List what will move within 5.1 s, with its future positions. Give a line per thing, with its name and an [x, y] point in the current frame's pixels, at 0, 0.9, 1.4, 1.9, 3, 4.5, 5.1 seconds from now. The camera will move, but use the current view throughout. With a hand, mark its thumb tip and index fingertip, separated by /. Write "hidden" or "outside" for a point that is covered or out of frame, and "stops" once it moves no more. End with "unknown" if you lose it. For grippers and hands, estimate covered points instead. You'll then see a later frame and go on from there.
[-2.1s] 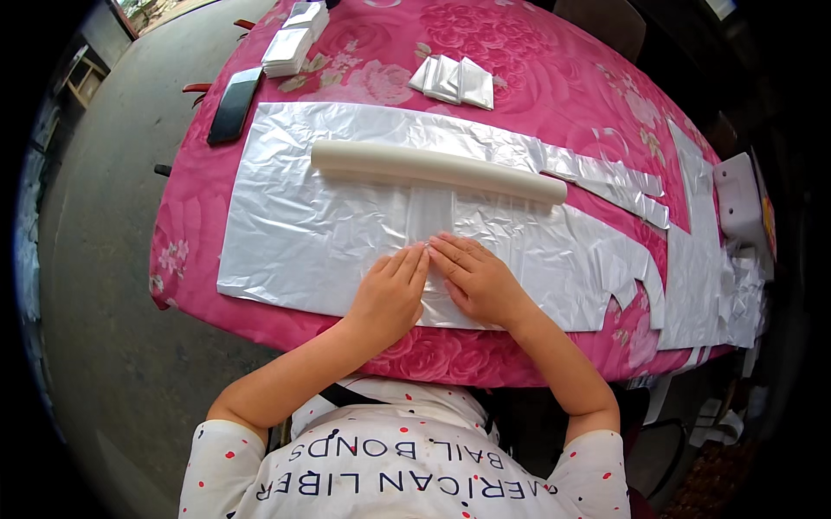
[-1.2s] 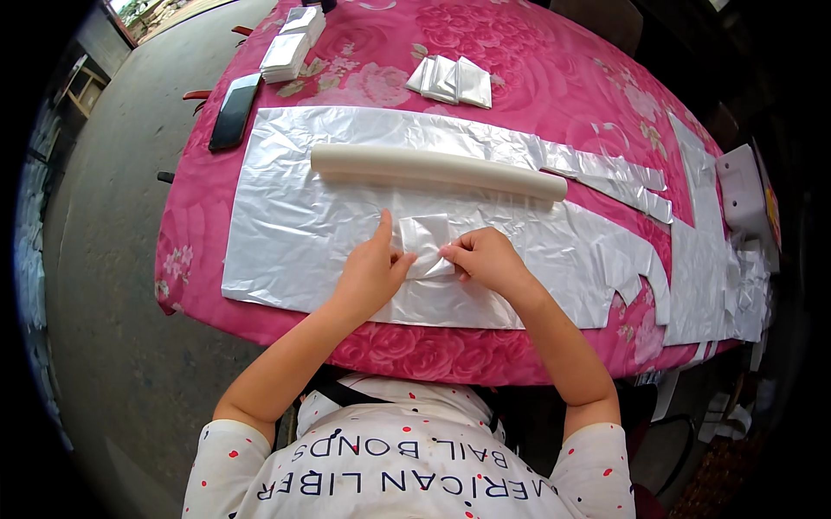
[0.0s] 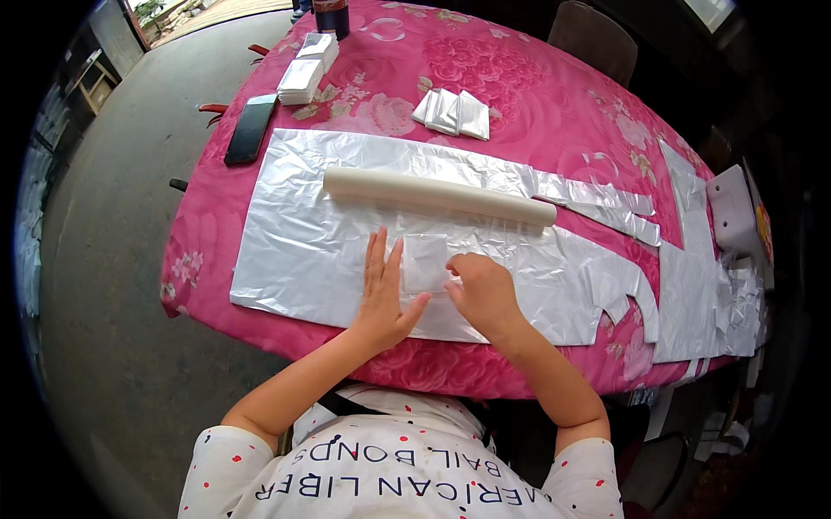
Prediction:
white plastic tube: [439, 195] [439, 195] [439, 195] [439, 195] [495, 278] [511, 280] [501, 287]
translucent plastic bag: [426, 263] [338, 376] [448, 154] [482, 125] [501, 132] stops
translucent plastic bag: [364, 234] [364, 234] [364, 234] [364, 234] [364, 234] [443, 242] [407, 249]
left hand: [429, 297]/[401, 241] [332, 379]/[331, 375] [330, 350]/[316, 314] [341, 361]/[329, 325] [494, 368]/[506, 324] [518, 362]/[531, 318] [333, 259]/[336, 264]
right hand: [449, 285]/[454, 268] [345, 368]/[342, 363] [468, 161]/[475, 160] [491, 133]/[497, 134] [607, 286]/[613, 267] [617, 297]/[619, 285] [474, 396]/[513, 359]

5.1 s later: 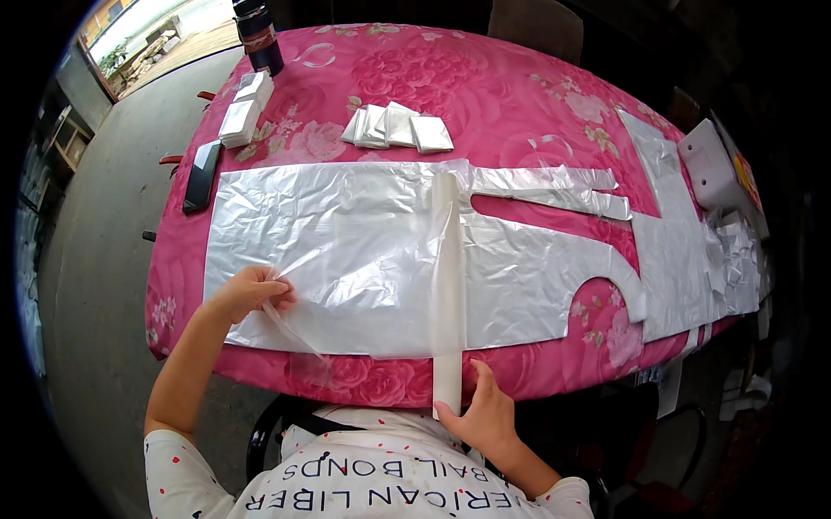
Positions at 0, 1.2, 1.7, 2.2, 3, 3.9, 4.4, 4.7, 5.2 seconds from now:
white plastic tube: [447, 292] [458, 297] [459, 298] [459, 298] [458, 300] [292, 293] [241, 271] [256, 287] [310, 263]
translucent plastic bag: [370, 266] [367, 251] [363, 245] [349, 243] [357, 252] [310, 255] [262, 239] [280, 241] [335, 209]
left hand: [285, 288]/[290, 292] [440, 294]/[437, 249] [440, 300]/[437, 251] [444, 298]/[438, 250] [423, 211]/[429, 198] [213, 335]/[241, 335] [265, 383]/[234, 354] [262, 407]/[278, 363] [324, 380]/[315, 358]
right hand: [441, 405]/[478, 362] [454, 291]/[466, 289] [567, 164]/[559, 154] [337, 201]/[327, 189] [463, 343]/[464, 307] [301, 333]/[282, 299] [215, 306]/[207, 271] [228, 278]/[250, 247] [277, 277]/[290, 267]

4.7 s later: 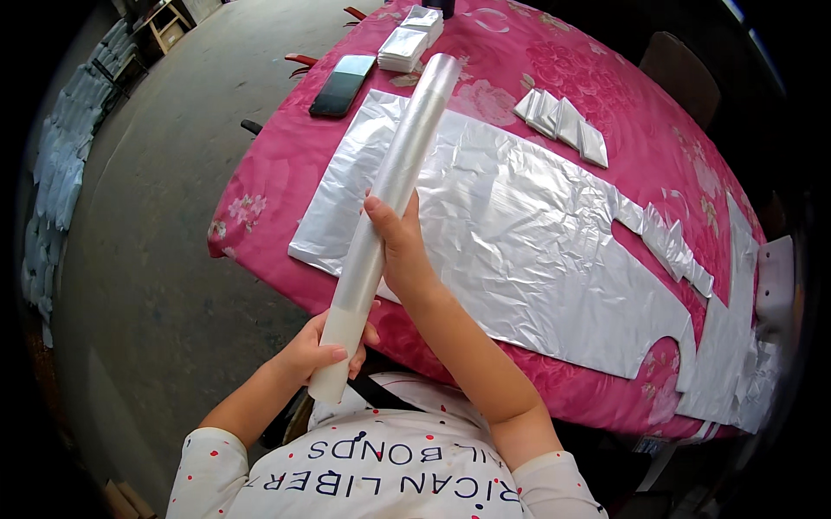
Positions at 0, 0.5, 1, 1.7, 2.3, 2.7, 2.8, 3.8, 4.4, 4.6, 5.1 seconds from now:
white plastic tube: [383, 221] [462, 220] [434, 218] [477, 256] [426, 288] [430, 330] [431, 330] [402, 366] [500, 301] [511, 287] [515, 291]
translucent plastic bag: [396, 182] [486, 179] [461, 177] [510, 224] [454, 265] [471, 300] [475, 293] [585, 272] [525, 269] [534, 266] [527, 262]
left hand: [349, 356]/[375, 309] [427, 346]/[423, 318] [427, 348]/[427, 325] [378, 323]/[431, 375] [396, 340]/[397, 345] [382, 384]/[385, 372] [382, 385]/[386, 375] [349, 401]/[357, 389] [475, 315]/[495, 283] [471, 369]/[509, 332] [465, 401]/[501, 358]
right hand: [372, 200]/[388, 176] [453, 223]/[450, 216] [440, 300]/[444, 270] [430, 360]/[418, 320] [404, 392]/[417, 368] [394, 352]/[412, 342] [424, 333]/[439, 322] [654, 237]/[651, 244] [581, 209]/[582, 211] [573, 204]/[574, 206] [522, 321]/[526, 285]

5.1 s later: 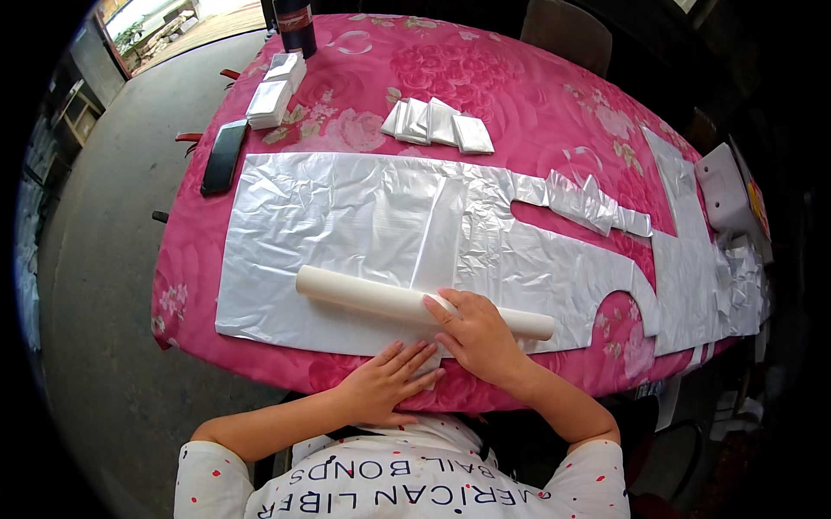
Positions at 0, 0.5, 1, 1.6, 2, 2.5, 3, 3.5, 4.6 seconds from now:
white plastic tube: [426, 306] [507, 274] [443, 217] [444, 202] stops
translucent plastic bag: [435, 272] [429, 294] [426, 300] [426, 312] [432, 295] [430, 277] [433, 285] [425, 290] [432, 293]
left hand: [420, 420]/[440, 370] [419, 413]/[443, 377] [412, 407]/[439, 380] [404, 393]/[431, 368] [412, 338]/[416, 300] [429, 341]/[424, 295] [408, 318]/[426, 293] [408, 324]/[406, 283] [452, 332]/[425, 261]
right hand: [443, 332]/[432, 298] [535, 312]/[532, 275] [469, 231]/[452, 203] [446, 358]/[425, 336] [449, 321]/[444, 314] [443, 310]/[449, 300] [452, 309]/[435, 284] [446, 309]/[443, 307] [456, 311]/[469, 300]

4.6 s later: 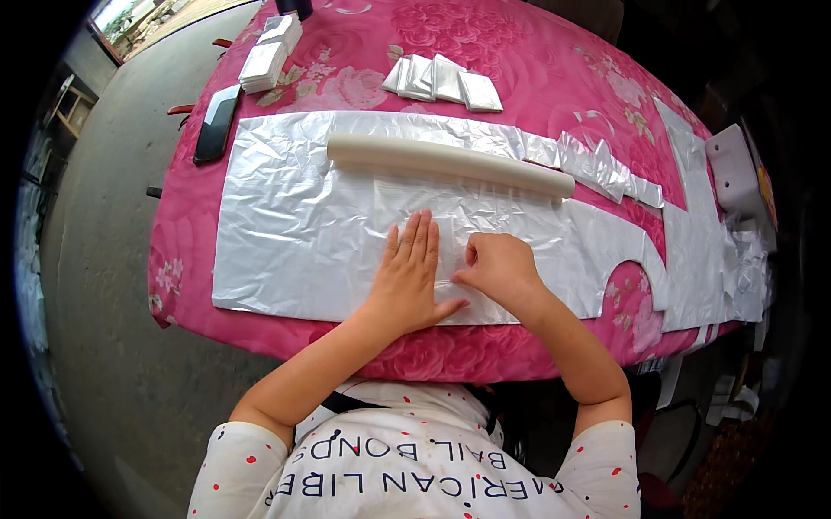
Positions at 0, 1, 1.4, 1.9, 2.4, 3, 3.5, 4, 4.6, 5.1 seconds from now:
white plastic tube: [452, 161] [452, 161] [452, 161] [452, 161] [460, 185] [509, 252] [515, 259] [533, 251] [515, 267] [514, 263]
translucent plastic bag: [439, 257] [332, 369] [479, 94] [490, 101] stops
translucent plastic bag: [377, 214] [377, 214] [377, 214] [377, 214] [377, 214] [377, 214] [525, 234] [432, 234] [435, 196] [419, 214]
left hand: [459, 298]/[431, 223] [327, 383]/[328, 368] [334, 368]/[329, 340] [339, 368]/[338, 340] [379, 365]/[387, 333] [503, 336]/[517, 278] [512, 343]/[528, 293] [358, 242]/[359, 243] [450, 244]/[469, 217] [486, 269]/[488, 227]
right hand: [464, 276]/[477, 264] [342, 364]/[348, 354] [486, 95]/[484, 100] [489, 106]/[501, 111] [519, 240]/[534, 206] [612, 250]/[619, 232] [629, 259]/[639, 262] [484, 357]/[511, 333] [491, 363]/[516, 344] [502, 261]/[515, 275]

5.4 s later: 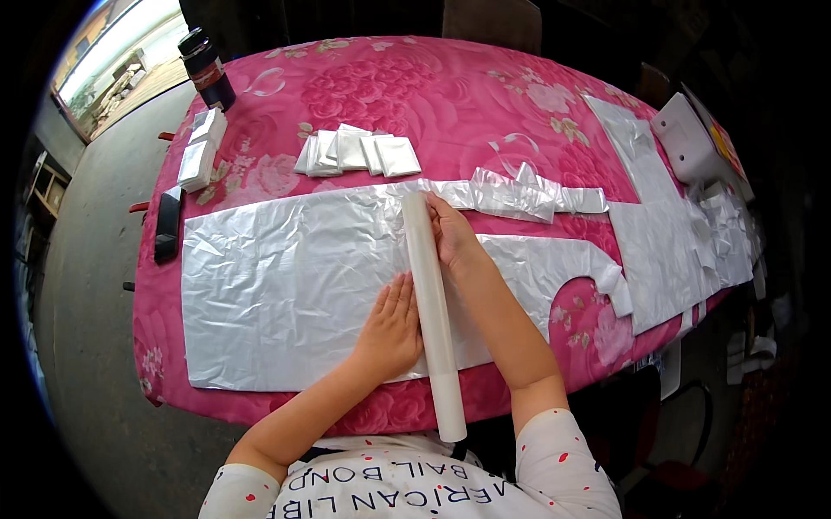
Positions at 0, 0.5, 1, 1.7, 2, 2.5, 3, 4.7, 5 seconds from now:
white plastic tube: [434, 314] [434, 314] [434, 314] [437, 313] [430, 318] [268, 329] [214, 323] [314, 390] [313, 403]
translucent plastic bag: [344, 279] [356, 278] [332, 274] [320, 279] [331, 286] [261, 300] [210, 288] [320, 358] [321, 365]
right hand: [431, 193]/[414, 198] [622, 169]/[614, 155] [229, 301]/[220, 287] [445, 313]/[439, 281] [421, 337]/[408, 294] [301, 353]/[281, 324] [187, 345]/[175, 315] [356, 269]/[356, 271] [344, 295]/[351, 300]

